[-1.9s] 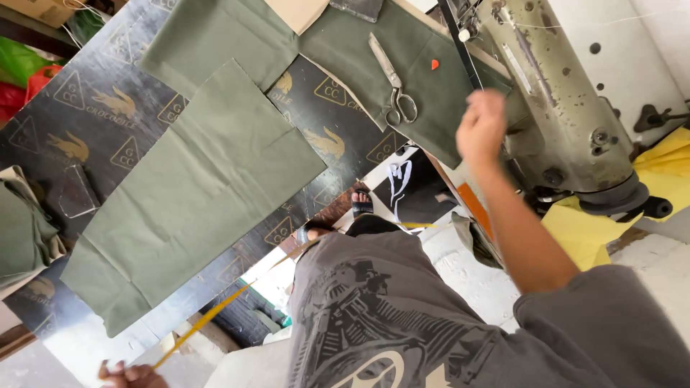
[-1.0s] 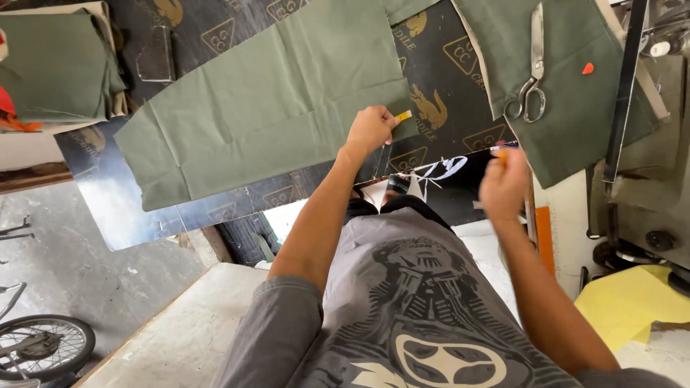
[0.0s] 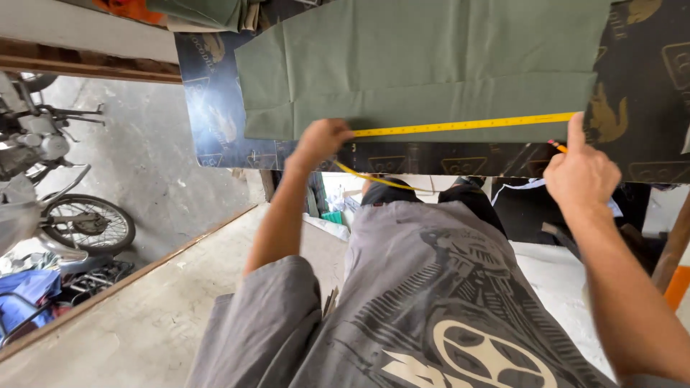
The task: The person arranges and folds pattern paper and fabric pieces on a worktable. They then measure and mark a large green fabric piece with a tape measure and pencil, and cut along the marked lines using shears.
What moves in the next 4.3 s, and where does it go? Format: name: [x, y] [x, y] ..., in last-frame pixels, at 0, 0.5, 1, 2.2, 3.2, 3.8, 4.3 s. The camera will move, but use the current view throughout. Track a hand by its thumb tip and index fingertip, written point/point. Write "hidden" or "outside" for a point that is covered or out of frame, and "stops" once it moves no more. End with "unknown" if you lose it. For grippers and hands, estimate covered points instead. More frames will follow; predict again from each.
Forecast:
yellow tape measure: [431, 128] [381, 123] [379, 122] [389, 121] [391, 125] [384, 126] [375, 126]
yellow pencil: [558, 147] [543, 130] [417, 123] [408, 133] [407, 134] [396, 135] [368, 135]
left hand: [353, 133]/[350, 135] [292, 128]/[285, 133] [294, 129]/[288, 131] stops
right hand: [564, 156]/[578, 114] [553, 116]/[551, 128] [418, 127]/[416, 116] [408, 131]/[405, 125] [401, 134]/[405, 121] [395, 132]/[392, 127] [367, 131]/[365, 126]

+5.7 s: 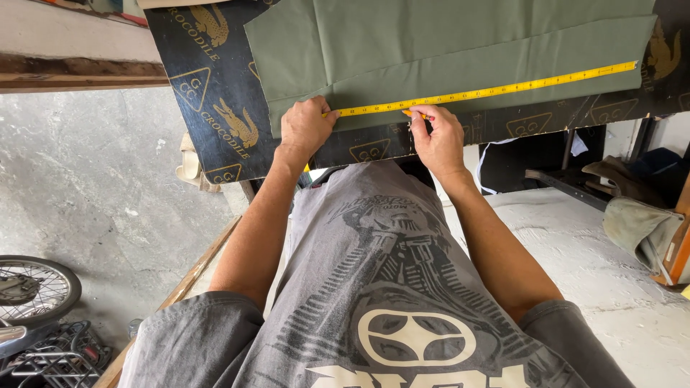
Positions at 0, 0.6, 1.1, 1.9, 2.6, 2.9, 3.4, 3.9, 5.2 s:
yellow tape measure: [453, 97] [484, 78] [528, 79] [320, 187] [433, 149] [406, 123] [417, 128] [408, 136] [375, 125]
yellow pencil: [416, 115] [394, 116] [500, 97] [653, 70] [459, 111] hidden hidden hidden hidden
long folded green fabric piece: [442, 41] [442, 41] [442, 41] [453, 31] [437, 43] stops
left hand: [338, 115]/[326, 119] [379, 89]/[367, 90] [420, 151]/[413, 150] [287, 134]/[277, 135] [420, 156]/[426, 149] [391, 75]/[400, 79] [429, 135]/[430, 148] [394, 87]/[391, 109] [375, 116]/[374, 96]
right hand: [413, 113]/[409, 109] [391, 117]/[388, 114] [453, 138]/[442, 131] [624, 69]/[644, 59] [446, 101]/[429, 101] [414, 176]/[407, 185] [425, 180]/[416, 180] [428, 183]/[432, 183] [378, 145]/[371, 157]

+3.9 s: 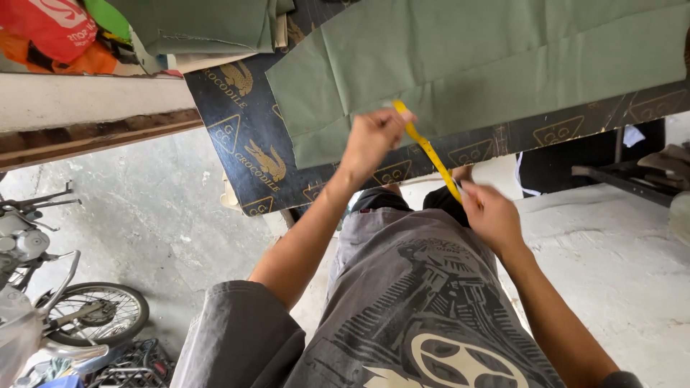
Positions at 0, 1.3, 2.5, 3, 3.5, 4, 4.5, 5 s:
yellow tape measure: [431, 154] [398, 145] [394, 130] [469, 116] [523, 110] [630, 60] [636, 63] [673, 41]
left hand: [409, 114]/[408, 135] [395, 140]/[392, 121] [398, 141]/[393, 109] [400, 140]/[394, 106] [400, 142]/[394, 108] [457, 129]/[469, 96] [585, 97]/[598, 60] [430, 139]/[435, 93]
right hand: [455, 199]/[460, 198] [401, 167]/[396, 178] [422, 141]/[426, 140] [509, 113]/[509, 116] [580, 103]/[581, 95] [673, 77]/outside [688, 76]/outside [653, 86]/[656, 68]

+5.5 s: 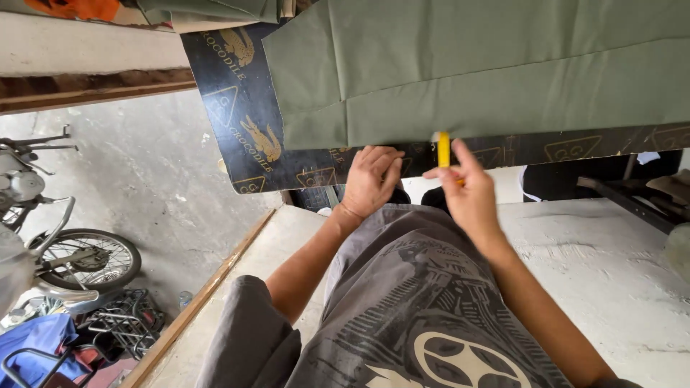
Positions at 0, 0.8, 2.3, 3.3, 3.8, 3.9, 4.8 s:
yellow tape measure: [444, 151] [392, 137] [392, 135] [392, 137] [390, 137] [392, 135] [414, 146]
yellow pencil: [460, 181] hidden [405, 163] [419, 90] [408, 89] [411, 88] outside
left hand: [401, 160]/[405, 153] [393, 139]/[395, 115] [391, 140]/[392, 115] [390, 143]/[392, 109] [389, 141]/[391, 108] [390, 142]/[392, 108] [411, 144]/[413, 111]
right hand: [440, 170]/[453, 146] [391, 159]/[385, 164] [395, 162]/[388, 175] [408, 90]/[403, 85] [399, 85]/[394, 89] [400, 85]/[396, 90] outside

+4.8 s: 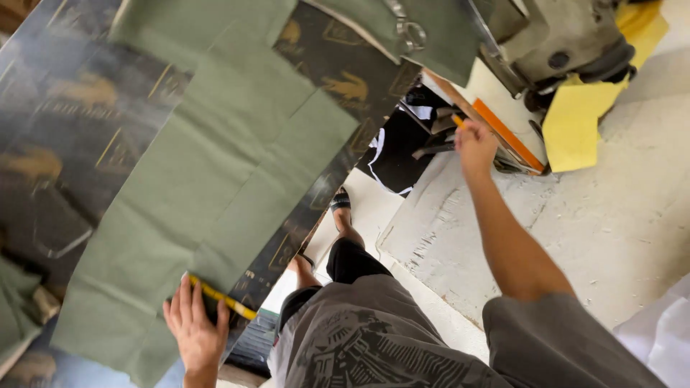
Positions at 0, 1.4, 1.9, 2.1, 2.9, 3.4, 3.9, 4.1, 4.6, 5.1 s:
yellow tape measure: [224, 300] [204, 296] [206, 296] [209, 296] [235, 269] [266, 244] [285, 208] [287, 208] [286, 205] [275, 200]
yellow pencil: [459, 122] hidden hidden hidden hidden hidden hidden hidden hidden [503, 111]
red tailor's chalk: hidden [259, 170] [165, 277] [191, 280] [283, 291] [294, 276] [322, 246] [325, 245] [327, 241] [289, 176]
left hand: [221, 300]/[196, 284] [210, 293]/[182, 277] [212, 295]/[184, 278] [214, 295]/[186, 278] [241, 261]/[218, 243] [262, 227]/[245, 205] [283, 205]/[259, 184] [291, 206]/[260, 185] stops
right hand: [463, 131]/[462, 126] [266, 168]/[258, 162] [166, 273]/[164, 275] [183, 264]/[185, 264] [283, 297]/[278, 291] [293, 276]/[289, 271] [327, 247]/[324, 246] [329, 245]/[327, 245] [331, 242]/[328, 241] [293, 177]/[289, 176]

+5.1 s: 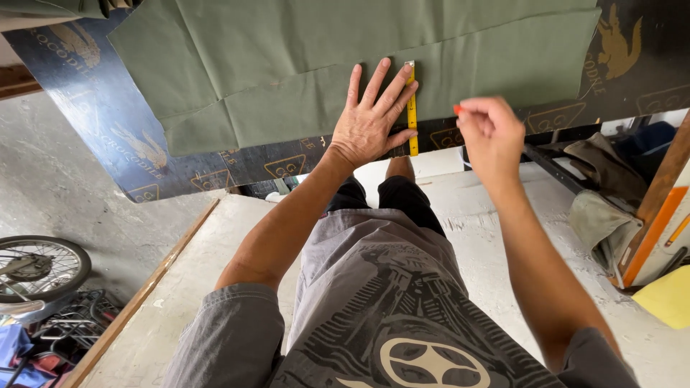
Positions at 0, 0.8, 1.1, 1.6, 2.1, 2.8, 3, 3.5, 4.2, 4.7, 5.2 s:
yellow tape measure: [412, 111] [413, 117] [417, 112] [519, 106] [566, 98] [566, 96] [565, 94] [571, 84] [574, 95] [616, 121] [611, 236]
red tailor's chalk: [457, 109] [436, 163] [429, 178] [510, 173] [550, 161] [546, 159] [546, 158] [626, 44] hidden hidden hidden
left hand: [420, 132]/[416, 80] [422, 131]/[419, 80] [424, 132]/[424, 80] [520, 119]/[530, 64] [567, 109]/[583, 53] [572, 109]/[587, 51] [570, 109]/[587, 51] [569, 108]/[590, 49] [573, 108]/[598, 50] [611, 120]/[617, 114] [438, 120]/[449, 101]
right hand: [460, 113]/[458, 109] [435, 73]/[432, 73] [436, 176]/[432, 173] [510, 178]/[507, 168] [551, 165]/[548, 159] [548, 163]/[544, 157] [549, 161]/[544, 156] [632, 47]/[629, 47] [581, 33]/[587, 33] [612, 159]/[610, 148] outside

